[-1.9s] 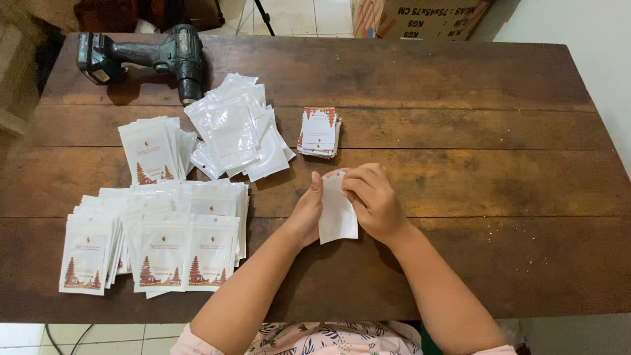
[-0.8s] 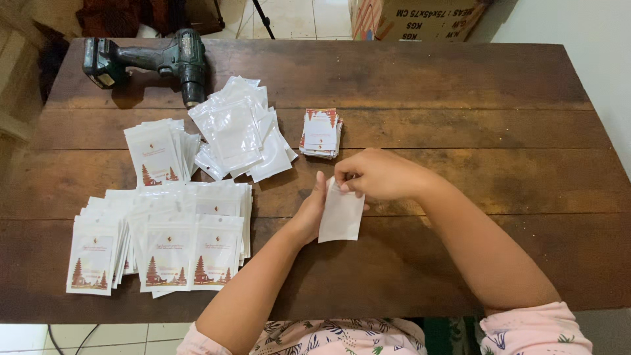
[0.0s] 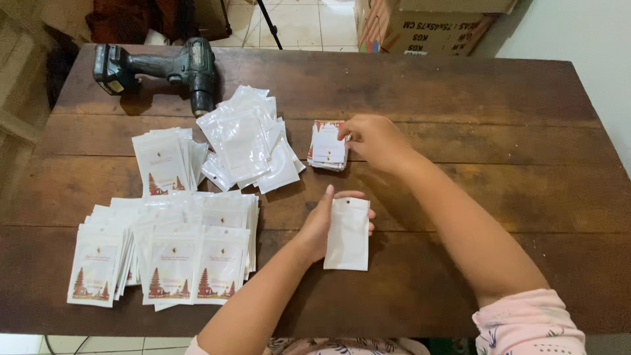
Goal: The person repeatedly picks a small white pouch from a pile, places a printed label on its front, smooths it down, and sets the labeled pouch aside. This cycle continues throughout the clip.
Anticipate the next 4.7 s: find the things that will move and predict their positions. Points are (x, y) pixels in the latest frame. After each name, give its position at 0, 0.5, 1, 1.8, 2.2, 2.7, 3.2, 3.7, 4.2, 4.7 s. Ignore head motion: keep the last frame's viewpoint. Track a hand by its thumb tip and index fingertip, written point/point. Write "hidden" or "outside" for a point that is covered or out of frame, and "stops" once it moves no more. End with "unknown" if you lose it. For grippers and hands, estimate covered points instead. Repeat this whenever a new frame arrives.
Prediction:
printed label card with red temples: (328, 143) (326, 145) (344, 142) (380, 169) (377, 172) (368, 186) (368, 196) (373, 192) (370, 193) (360, 194)
left hand: (332, 185)/(367, 194) (331, 184)/(365, 193) (330, 184)/(364, 194) (328, 182)/(362, 193) (334, 185)/(366, 197) (338, 184)/(362, 197) (341, 185)/(370, 210) (342, 189)/(368, 205) (342, 189)/(370, 203) (338, 188)/(366, 197)
right hand: (348, 146)/(342, 141) (329, 143)/(315, 122) (345, 130)/(347, 124) (380, 181)/(387, 160) (374, 180)/(384, 169) (366, 196)/(376, 182) (362, 204)/(365, 194) (371, 200)/(360, 184) (369, 197)/(360, 187) (360, 201)/(353, 192)

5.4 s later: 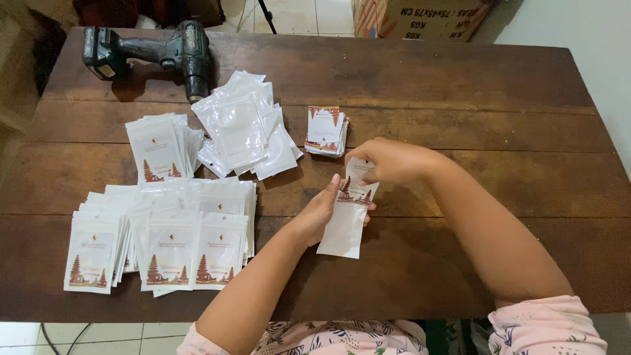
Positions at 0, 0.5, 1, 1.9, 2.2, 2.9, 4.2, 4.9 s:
printed label card with red temples: (359, 180) (356, 179) (353, 173) (350, 185) (348, 182) (350, 190) (349, 190) (348, 209)
left hand: (339, 174)/(366, 185) (339, 172)/(369, 199) (330, 164)/(369, 190) (333, 166)/(367, 192) (334, 166)/(367, 190) (331, 173)/(365, 187) (324, 165)/(368, 183) (323, 167)/(367, 179)
right hand: (361, 188)/(351, 178) (355, 202)/(346, 155) (345, 181)/(338, 152) (362, 206)/(334, 157) (355, 203)/(333, 153) (349, 201)/(336, 176) (379, 152)/(345, 146) (374, 156)/(339, 171)

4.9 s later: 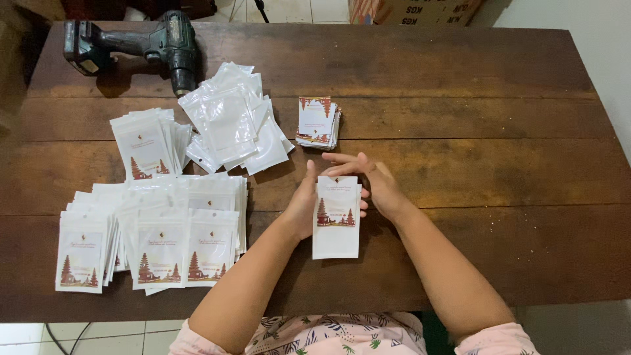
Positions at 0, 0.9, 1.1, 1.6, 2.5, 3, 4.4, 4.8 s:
white zip pouch with clear front: (336, 221) (336, 219) (336, 219) (338, 220) (338, 220) (340, 221) (343, 212) (342, 207)
printed label card with red temples: (337, 201) (335, 206) (335, 207) (335, 217) (335, 225) (335, 229) (339, 217) (339, 212)
left hand: (312, 159)/(358, 170) (308, 158)/(354, 163) (307, 159)/(353, 163) (309, 160)/(352, 166) (308, 160)/(347, 167) (307, 158)/(345, 166) (304, 161)/(334, 156) (349, 178)/(335, 188)
right hand: (363, 146)/(328, 162) (361, 164)/(338, 175) (355, 169)/(337, 180) (347, 174)/(337, 190) (345, 170)/(325, 154) (341, 177)/(320, 172) (350, 173)/(339, 180) (354, 173)/(343, 183)

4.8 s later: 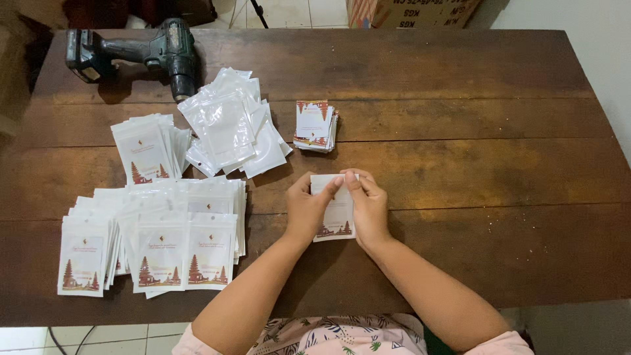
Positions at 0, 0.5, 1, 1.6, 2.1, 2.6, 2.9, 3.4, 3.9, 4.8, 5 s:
white zip pouch with clear front: (333, 208) (336, 207) (343, 197) (137, 136) (132, 150) (145, 153) stops
printed label card with red temples: (334, 214) (336, 213) (343, 203) (151, 147) (143, 158) (148, 161) stops
white zip pouch with clear front: (230, 132) (230, 132) (230, 132) (230, 132) (230, 132) (230, 132) (230, 132) (234, 121) (223, 114) (329, 179) (349, 187)
left hand: (343, 179)/(330, 189) (316, 170)/(325, 193) (330, 177)/(326, 175) (103, 119)/(106, 124) (108, 136)/(110, 136) (139, 158)/(107, 133) (168, 143)/(157, 123) (236, 155)/(232, 145) (230, 144)/(206, 115) (310, 165)/(307, 158) (334, 173)/(331, 168)
right hand: (348, 175)/(338, 184) (353, 171)/(338, 174) (385, 157)/(364, 168) (372, 167)/(349, 172) (369, 171)/(348, 174) (365, 172)/(346, 175) (327, 174)/(318, 174) (238, 129)/(239, 108) (237, 124)/(240, 111) (336, 176)/(337, 170) (364, 158)/(364, 153)

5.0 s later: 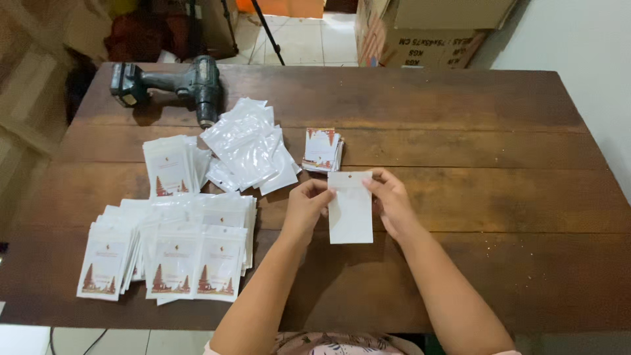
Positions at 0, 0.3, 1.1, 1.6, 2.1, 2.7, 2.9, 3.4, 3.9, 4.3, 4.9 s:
white zip pouch with clear front: (350, 207) (345, 213) (342, 229) (342, 228) (342, 226) (339, 228) (336, 225) (339, 227) (339, 227) (338, 229) (339, 233)
left hand: (335, 193)/(333, 189) (318, 181)/(326, 193) (324, 179)/(361, 188) (315, 175)/(356, 182) (321, 176)/(353, 184) (324, 180)/(356, 189) (322, 182)/(359, 187) (321, 180)/(359, 187) (323, 184)/(350, 188) (328, 180)/(353, 191) (322, 182)/(354, 191)
right hand: (364, 180)/(363, 176) (356, 188)/(360, 186) (340, 206)/(338, 193) (342, 198)/(349, 197) (343, 198)/(347, 201) (334, 208)/(341, 207) (337, 206)/(335, 208) (335, 205)/(340, 204) (336, 207)/(342, 207) (338, 210)/(341, 210) (340, 158)/(337, 150)

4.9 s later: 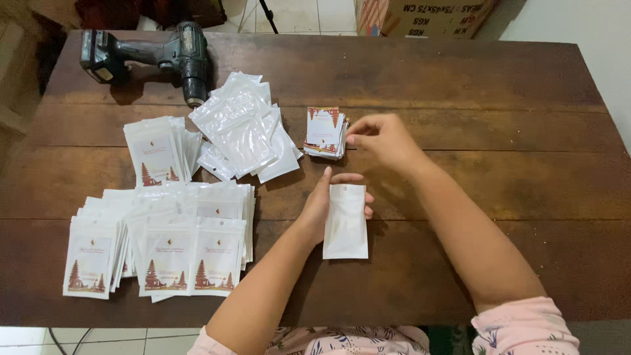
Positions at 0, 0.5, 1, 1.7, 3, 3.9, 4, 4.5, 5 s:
white zip pouch with clear front: (346, 222) (345, 220) (345, 219) (341, 219) (346, 226) (345, 229) (345, 229) (343, 234) (343, 234)
printed label card with red temples: (322, 129) (320, 129) (338, 112) (367, 156) (369, 169) (377, 184) (377, 184) (376, 192) (366, 188)
left hand: (328, 167)/(363, 178) (329, 167)/(362, 177) (328, 167)/(361, 176) (327, 165)/(358, 179) (337, 170)/(371, 196) (347, 177)/(371, 188) (347, 176)/(372, 189) (353, 180)/(376, 194) (353, 178)/(372, 199)
right hand: (348, 141)/(345, 132) (319, 136)/(318, 107) (342, 105)/(340, 91) (372, 168)/(377, 152) (369, 177)/(375, 153) (367, 192)/(373, 180) (370, 195)/(374, 181) (373, 203)/(372, 189) (364, 218)/(359, 171)

